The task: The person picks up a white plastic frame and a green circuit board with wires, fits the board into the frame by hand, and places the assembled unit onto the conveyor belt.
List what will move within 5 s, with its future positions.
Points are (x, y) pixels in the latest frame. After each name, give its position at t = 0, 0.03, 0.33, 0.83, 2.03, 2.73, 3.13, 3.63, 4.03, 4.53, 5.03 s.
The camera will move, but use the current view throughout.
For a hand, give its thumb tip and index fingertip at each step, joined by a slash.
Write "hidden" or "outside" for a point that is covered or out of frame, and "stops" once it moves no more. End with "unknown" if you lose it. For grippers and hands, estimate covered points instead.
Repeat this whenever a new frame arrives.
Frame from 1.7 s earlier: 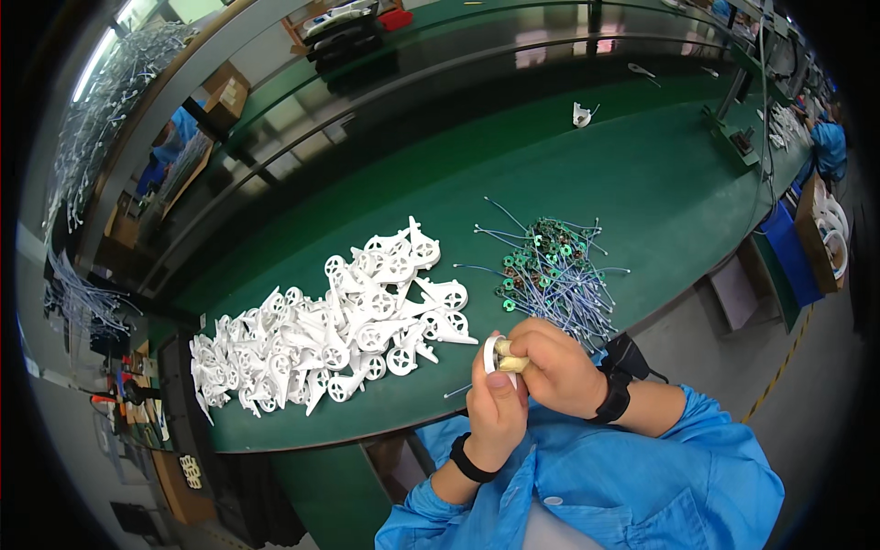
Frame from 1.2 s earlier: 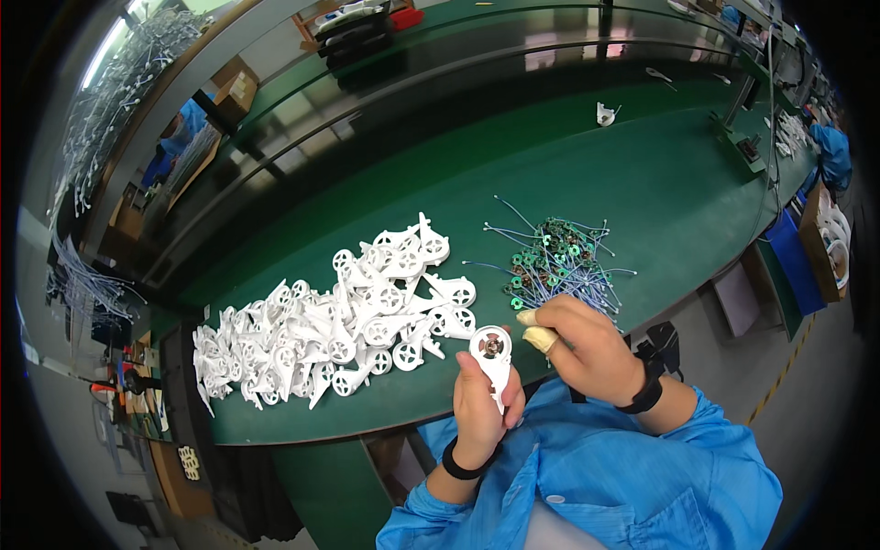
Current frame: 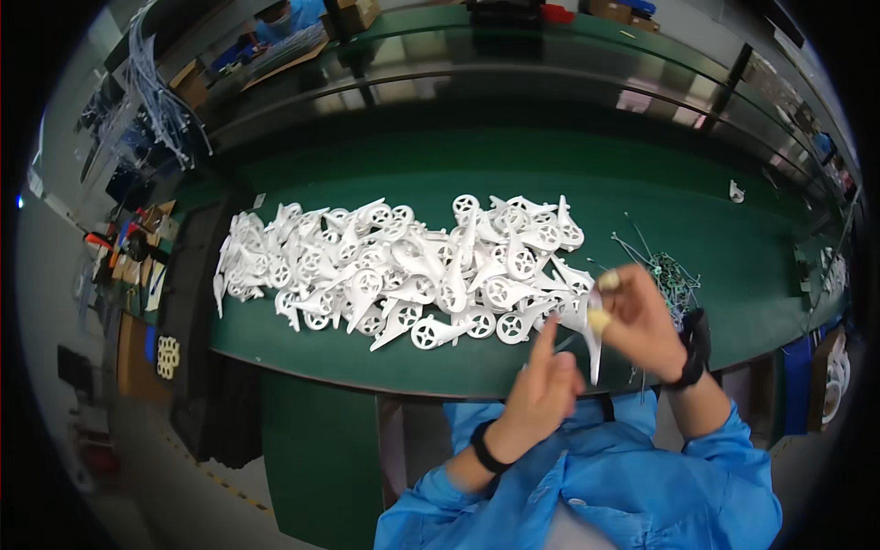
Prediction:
white plastic frame: (590, 330) (596, 307) (745, 166) stops
green circuit board with wires: (594, 302) (595, 283) (589, 138) (589, 138) (589, 138) (589, 138) hidden hidden hidden hidden hidden
white plastic frame: hidden hidden (429, 335) (431, 355) (550, 354) (607, 357) (620, 360) (626, 365) (623, 366) (627, 367) (628, 372)
green circuit board with wires: hidden hidden hidden hidden (627, 276) (710, 350) (698, 369) (638, 369) stops
left hand: (559, 357)/(555, 324) (543, 359)/(536, 323) (435, 343)/(415, 325) (440, 351)/(425, 336) (558, 360)/(551, 345) (590, 340)/(611, 330) (607, 350)/(619, 328) (626, 385)/(615, 338) (618, 375)/(623, 341) (627, 379)/(628, 347) (634, 390)/(624, 351)
right hand: (596, 319)/(604, 283) (600, 291)/(606, 258) (640, 205)/(640, 195) (676, 288)/(675, 282) (627, 282)/(627, 275) (703, 357)/(713, 338) (684, 377)/(700, 360) (635, 383)/(638, 361) (633, 388)/(638, 364) (642, 382)/(650, 372) (635, 386)/(642, 376)

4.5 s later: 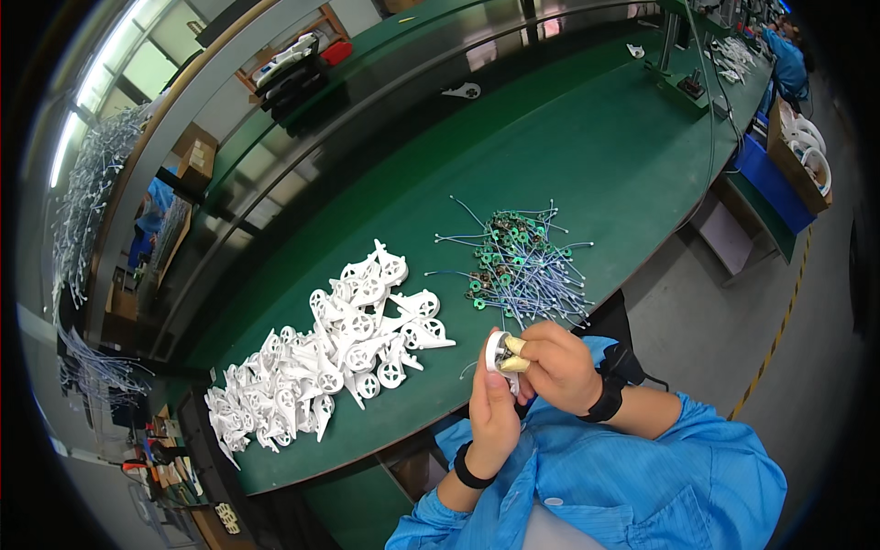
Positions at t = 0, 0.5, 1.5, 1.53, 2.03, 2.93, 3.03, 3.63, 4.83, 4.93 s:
white plastic frame: (495, 355) (502, 359) (492, 362) (492, 362) (497, 361) (499, 351) (503, 351) (487, 348) (407, 163) (407, 163)
green circuit board with wires: (503, 352) (501, 355) (497, 361) (497, 361) (497, 358) (497, 352) (498, 353) (451, 361) hidden hidden
white plastic frame: hidden hidden hidden hidden hidden hidden hidden hidden (371, 411) (392, 403)
green circuit board with wires: hidden hidden hidden hidden hidden hidden hidden hidden (474, 293) (474, 274)
left hand: (491, 372)/(493, 333) (511, 374)/(486, 342) (486, 379)/(502, 349) (489, 380)/(502, 350) (511, 377)/(496, 348) (478, 371)/(505, 343) (487, 372)/(504, 342) (442, 378)/(465, 354) (386, 417)/(365, 415) (405, 404)/(373, 397)
right hand: (522, 359)/(517, 349) (517, 366)/(514, 356) (516, 374)/(506, 352) (517, 375)/(507, 353) (522, 364)/(511, 356) (517, 362)/(505, 345) (518, 362)/(506, 350) (455, 373)/(448, 345) (479, 299)/(471, 290) (480, 289)/(466, 279)

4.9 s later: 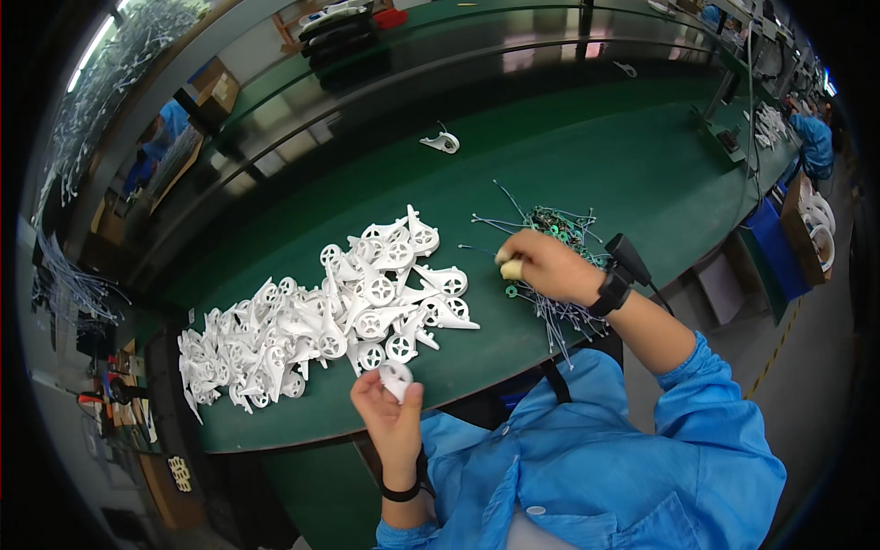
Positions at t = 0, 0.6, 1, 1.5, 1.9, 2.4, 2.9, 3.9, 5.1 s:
white plastic frame: (396, 379) (486, 346) (487, 346) (507, 354) (498, 352) (504, 349) (499, 353) (502, 351) (432, 143)
green circuit board with wires: (505, 261) (635, 286) (626, 295) (586, 333) (563, 337) (565, 337) (571, 338) (530, 339) hidden
left hand: (410, 383)/(376, 370) (526, 354)/(500, 311) (525, 356)/(494, 310) (543, 374)/(508, 321) (510, 368)/(513, 324) (522, 365)/(520, 323) (520, 365)/(524, 332) (486, 351)/(528, 350) (389, 333)/(371, 345)
right hand: (508, 277)/(496, 265) (618, 302)/(608, 283) (598, 318)/(591, 296) (549, 352)/(547, 333) (537, 358)/(534, 337) (547, 363)/(538, 338) (545, 357)/(540, 344) (530, 354)/(524, 334) (522, 289)/(513, 277)

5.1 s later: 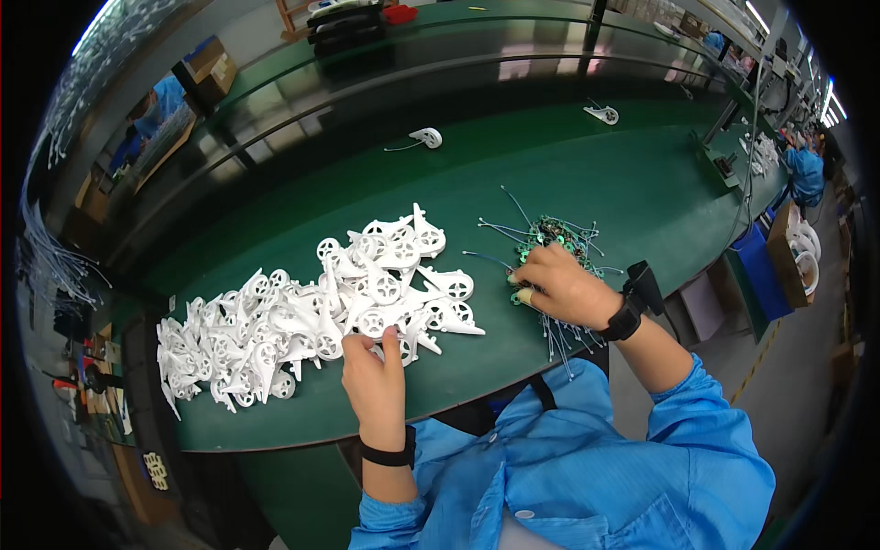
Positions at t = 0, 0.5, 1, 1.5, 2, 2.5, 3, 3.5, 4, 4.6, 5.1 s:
white plastic frame: (374, 344) (352, 321) (387, 343) (470, 380) (466, 361) (467, 354) (485, 355) (485, 354) (480, 354) stops
green circuit board with wires: (516, 282) (517, 299) (613, 244) (620, 311) (583, 363) (577, 365) (542, 355) (537, 351) (529, 350) (525, 350) (517, 343)
left hand: (391, 333)/(369, 345) (381, 322)/(359, 323) (388, 340)/(379, 332) (495, 348)/(502, 341) (464, 343)/(498, 336) (465, 340)/(498, 331) (526, 373)/(513, 332) (528, 372)/(508, 330) (524, 369)/(520, 329) (533, 368)/(513, 335) (481, 350)/(527, 355)
right hand: (528, 296)/(519, 283) (532, 305)/(519, 304) (615, 252)/(611, 227) (619, 325)/(620, 297) (576, 378)/(585, 354) (572, 377)/(582, 358) (544, 367)/(548, 344) (542, 365)/(544, 342) (547, 363)/(546, 345) (532, 363)/(537, 349) (555, 351)/(547, 333)

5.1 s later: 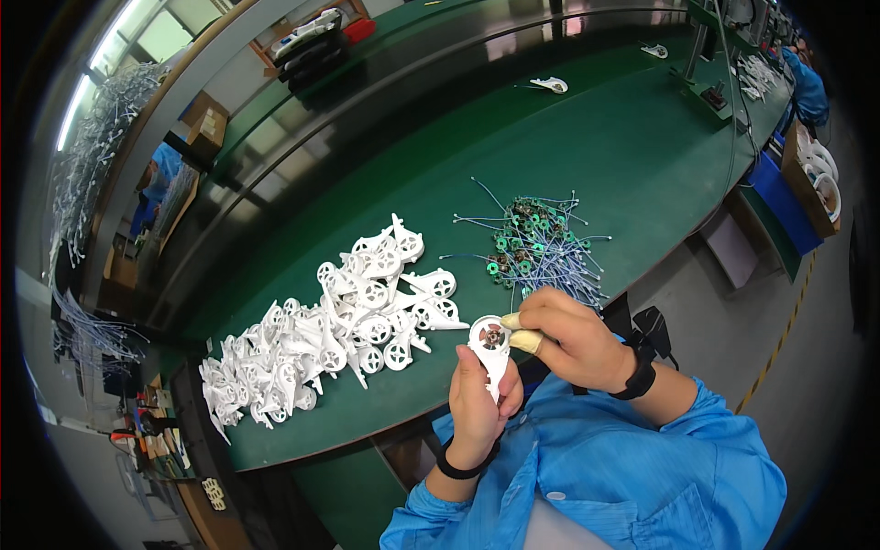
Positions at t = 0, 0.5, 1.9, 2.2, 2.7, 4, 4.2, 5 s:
white plastic frame: (491, 348) (503, 343) (568, 61) stops
white plastic frame: hidden hidden (425, 359) (422, 360) (474, 341) (499, 345) (496, 343) (501, 333)
green circuit board with wires: hidden hidden (493, 267) (584, 183) (579, 311) (513, 342) (508, 341) (512, 332)
left hand: (454, 347)/(504, 345) (484, 357)/(511, 343) (426, 364)/(412, 368) (415, 361)/(400, 352) (449, 333)/(471, 324) (505, 369)/(487, 323) (499, 366)/(484, 322) (509, 351)/(491, 313)
right hand: (525, 339)/(512, 322) (512, 348)/(503, 338) (507, 272)/(495, 263) (582, 199)/(575, 169) (577, 329)/(579, 294) (518, 357)/(517, 333) (522, 353)/(518, 335) (516, 345)/(515, 324)

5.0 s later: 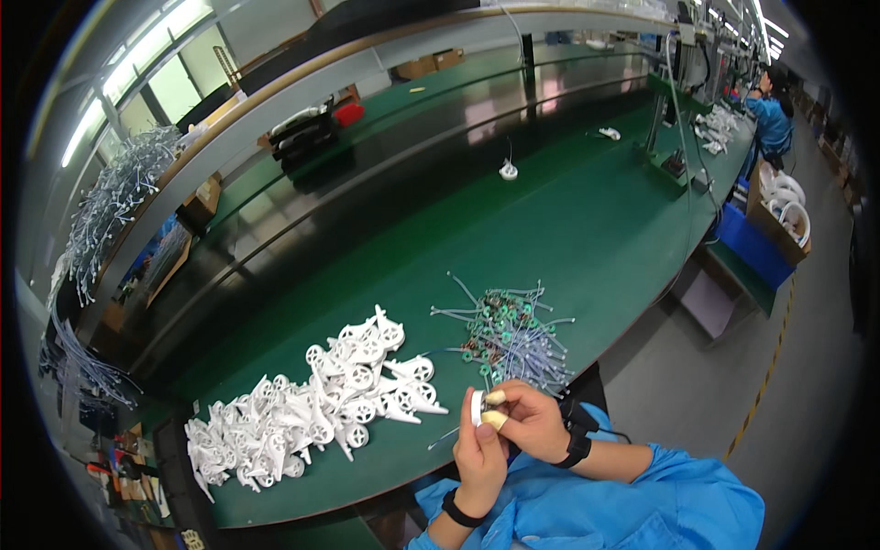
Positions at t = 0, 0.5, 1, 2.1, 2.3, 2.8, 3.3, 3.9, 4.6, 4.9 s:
white plastic frame: (477, 408) (480, 404) (483, 414) (468, 415) (453, 415) (413, 262) (366, 288) stops
green circuit board with wires: (487, 407) (487, 404) hidden (468, 413) (455, 416) hidden hidden hidden hidden hidden
white plastic frame: hidden hidden hidden hidden hidden (410, 398) (414, 396) (419, 397) (429, 411) (462, 408)
green circuit board with wires: hidden hidden hidden hidden hidden hidden hidden (485, 367) (514, 364) (531, 371)
left hand: (484, 423)/(468, 391) (477, 416)/(481, 390) (495, 429)/(477, 400) (455, 426)/(478, 411) (444, 428)/(464, 410) (430, 425)/(413, 411) (449, 412)/(435, 404) (434, 414)/(401, 385) (423, 416)/(426, 393) (436, 410)/(455, 378)
right hand: (490, 418)/(488, 400) (502, 415)/(493, 399) (501, 417)/(496, 410) (480, 422)/(467, 411) (468, 423)/(450, 413) (425, 262)/(434, 253) (500, 327)/(500, 317) (491, 376)/(488, 365) (515, 377)/(512, 355) (527, 393)/(539, 362)

